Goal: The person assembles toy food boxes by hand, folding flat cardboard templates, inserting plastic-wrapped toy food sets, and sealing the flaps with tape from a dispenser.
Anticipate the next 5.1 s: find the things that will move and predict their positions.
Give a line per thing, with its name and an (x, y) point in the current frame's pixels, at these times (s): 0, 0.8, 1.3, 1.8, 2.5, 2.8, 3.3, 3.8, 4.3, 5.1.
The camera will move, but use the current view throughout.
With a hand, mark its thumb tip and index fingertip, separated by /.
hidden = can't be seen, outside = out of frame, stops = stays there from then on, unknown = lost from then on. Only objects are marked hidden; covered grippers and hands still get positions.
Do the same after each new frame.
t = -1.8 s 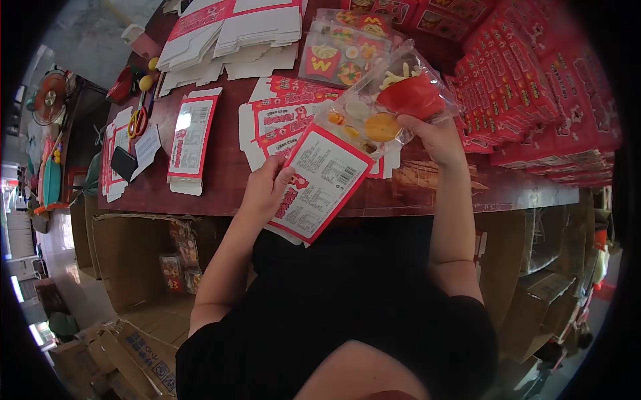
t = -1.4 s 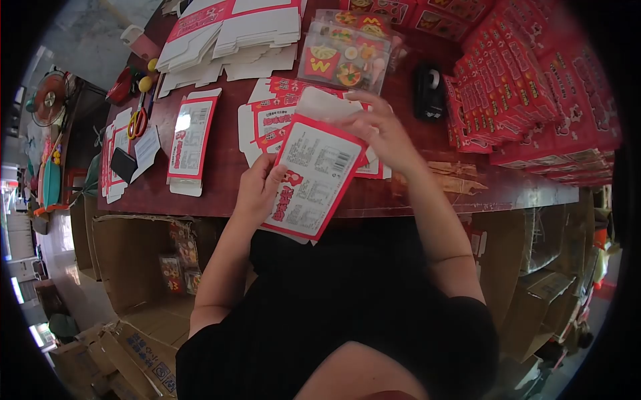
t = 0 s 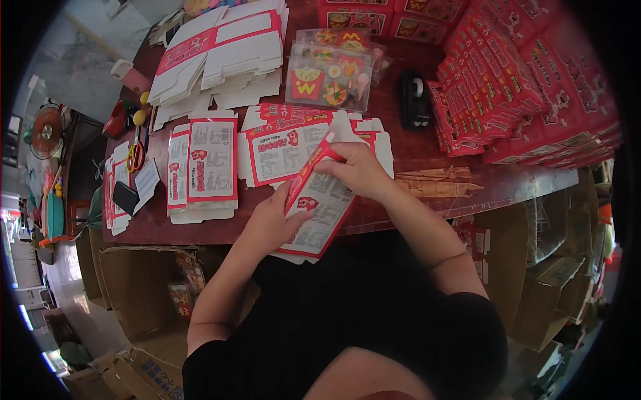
red and white toy box: (319, 200) (300, 182) (317, 194) (309, 201) (242, 144) stops
red and white toy box: (285, 153) (285, 153) (285, 153) (285, 153) (288, 149) (299, 151) (330, 187) (314, 181) (283, 181) (317, 190)
plastic-wrapped toy food set: (329, 80) (414, 76) (386, 109) (344, 124) hidden hidden hidden hidden hidden hidden
plastic-wrapped toy food set: hidden (327, 71) (327, 71) (327, 71) (327, 71) (327, 71) (327, 71) (327, 71) (321, 67) (365, 112)
left hand: (305, 211)/(296, 184) (287, 187)/(284, 175) (298, 199)/(294, 183) (287, 208)/(282, 186) (291, 177)/(280, 144) (295, 171)/(272, 135) (312, 190)/(324, 190) (295, 204)/(283, 178) (273, 200)/(270, 186) (297, 203)/(286, 186)
right hand: (318, 167)/(319, 166) (443, 87)/(419, 62) (376, 133)/(380, 117) (388, 101)/(371, 103) (330, 124)/(339, 118) (309, 137)/(315, 132) (346, 189)/(344, 177) (328, 119)/(322, 121) (358, 75)/(352, 58) (434, 114)/(419, 103)

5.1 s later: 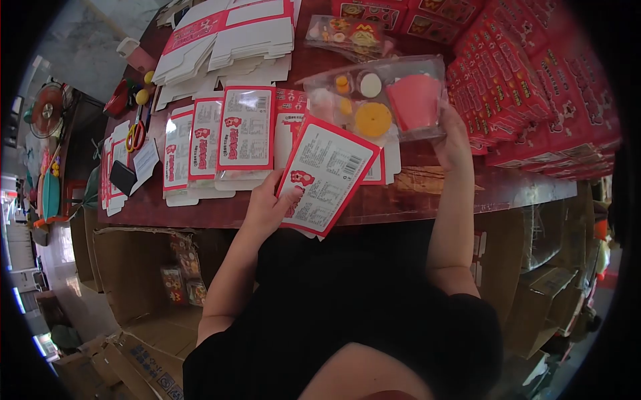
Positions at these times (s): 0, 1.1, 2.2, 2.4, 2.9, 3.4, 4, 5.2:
red and white toy box: (322, 177) (295, 154) (201, 126) stops
red and white toy box: (376, 168) (376, 168) (356, 179) (363, 163) (302, 168) (310, 166) (339, 176) (276, 138)
plastic-wrapped toy food set: (346, 33) (346, 33) (346, 33) (346, 33) (340, 34) (398, 75) (404, 109) hidden
left hand: (301, 189)/(290, 171) (262, 160)/(259, 153) (359, 149)/(360, 157) (350, 168)/(337, 140) (290, 173)/(286, 159) (294, 177)/(286, 160) (321, 190)/(309, 168) (248, 140)/(247, 139)
right hand: (444, 110)/(429, 98) (365, 102)/(344, 98) (383, 159)/(381, 154) (376, 142)/(376, 136) (363, 58)/(370, 38) (443, 62)/(442, 58) (515, 119)/(454, 78) (409, 92)/(393, 78)

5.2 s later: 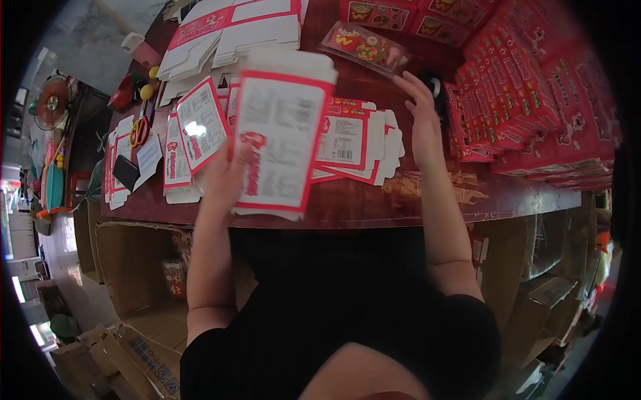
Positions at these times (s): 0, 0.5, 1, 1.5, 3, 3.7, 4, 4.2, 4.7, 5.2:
red and white toy box: (278, 140) (199, 114) stops
red and white toy box: (339, 140) (322, 137) (357, 145) (345, 195) (327, 185) (196, 100) stops
red and white toy box: hidden hidden hidden (327, 128) (327, 128) (327, 128) (331, 129) (340, 124) (353, 168) (318, 201)
plastic-wrapped toy food set: (365, 47) (365, 47) (365, 47) (365, 47) (377, 91) hidden hidden hidden hidden hidden
left hand: (249, 142)/(248, 140) (320, 179)/(319, 151) (316, 139)/(311, 105) (334, 190)/(333, 173) (306, 189)/(299, 163) (176, 86)/(152, 71) (326, 155)/(327, 134) (335, 155)/(333, 117) (333, 177)/(327, 182) (311, 186)/(319, 184)
right hand: (415, 99)/(399, 82) (375, 130)/(373, 127) (380, 141)/(381, 135) (352, 204)/(351, 184) (406, 93)/(426, 64) (377, 137)/(385, 115) (363, 141)/(376, 114) (374, 114)/(385, 103) (364, 167)/(389, 146) (336, 199)/(341, 193)

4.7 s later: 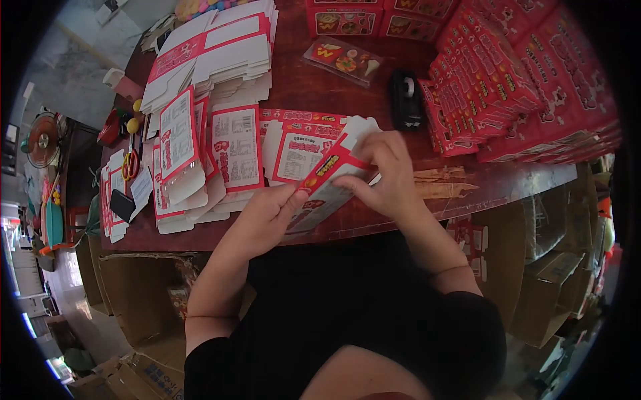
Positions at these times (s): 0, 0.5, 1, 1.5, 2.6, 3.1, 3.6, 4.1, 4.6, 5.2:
red and white toy box: (322, 185) (297, 219) (285, 168) (271, 182) (295, 254) (309, 281) (326, 245) (323, 233) (320, 241) (318, 239)
plastic-wrapped toy food set: (343, 60) (343, 60) (343, 60) (327, 48) (352, 117) (342, 131) hidden hidden hidden hidden
left hand: (308, 195)/(306, 199) (292, 204)/(300, 201) (270, 194)/(258, 174) (264, 198)/(261, 189) (288, 244)/(281, 234) (311, 258)/(298, 241) (318, 223)/(295, 196) (295, 179)/(293, 176) (293, 181)/(289, 177) (299, 182)/(292, 165)
right hand: (339, 180)/(360, 156) (316, 214)/(322, 208) (317, 97)/(315, 99) (337, 55)/(345, 47) (354, 138)/(349, 114) (371, 97)/(358, 87) (335, 173)/(334, 163) (335, 158)/(325, 156) (329, 163)/(328, 162) (313, 150)/(315, 147)

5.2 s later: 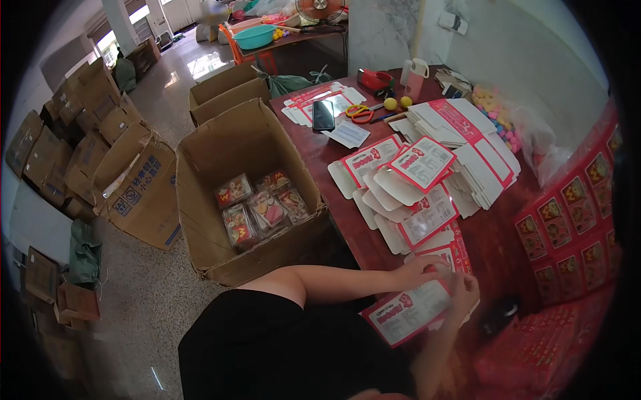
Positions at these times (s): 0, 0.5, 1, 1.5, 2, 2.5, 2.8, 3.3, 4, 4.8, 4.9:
red and white toy box: (411, 310) (410, 306) (408, 304) (409, 303) (407, 301) (411, 290) (443, 237) (428, 298) (411, 307) stops
left hand: (438, 277)/(448, 267) (436, 263)/(444, 257) (436, 265)/(436, 261) (432, 275)/(440, 270) (440, 267)/(442, 262) (438, 265)/(446, 258) (412, 187)/(412, 189) (435, 293)/(438, 279) (427, 262)/(426, 255) (426, 266)/(426, 269) (426, 275)/(433, 266)
right hand: (457, 274)/(458, 275) (455, 276)/(461, 269) (450, 281)/(449, 278) (461, 278)/(458, 277) (449, 288)/(454, 285) (464, 279)/(459, 274) (423, 302)/(436, 288) (456, 300)/(464, 285) (453, 289)/(458, 287) (451, 291)/(450, 286) (452, 293)/(454, 282)

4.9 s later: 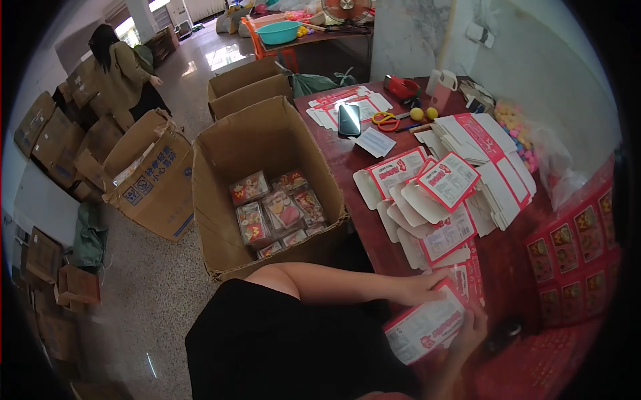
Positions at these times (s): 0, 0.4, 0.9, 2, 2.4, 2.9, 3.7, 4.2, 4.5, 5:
red and white toy box: (427, 323) (424, 287) (420, 296) (426, 302) (432, 303) (432, 315) (466, 280) (468, 278) (468, 284) (472, 289)
black tape dispenser: (502, 336) (502, 336) (508, 336) (509, 320) stops
left hand: (446, 295)/(453, 286) (436, 237)/(435, 236) (434, 248)/(434, 247) (441, 255)/(442, 254) (459, 269)/(456, 264) (467, 301)/(468, 295) (453, 246)/(454, 243) (452, 247)/(454, 246) (453, 252)/(455, 249) (455, 254)/(458, 250)
right hand: (466, 312)/(469, 302) (486, 340)/(503, 336) (495, 339)/(506, 351) (502, 339)/(501, 338) (486, 332)/(488, 331) (464, 315)/(482, 288) (503, 331)/(502, 331) (491, 334)/(494, 331) (488, 326)/(507, 315) (491, 326)/(492, 313)

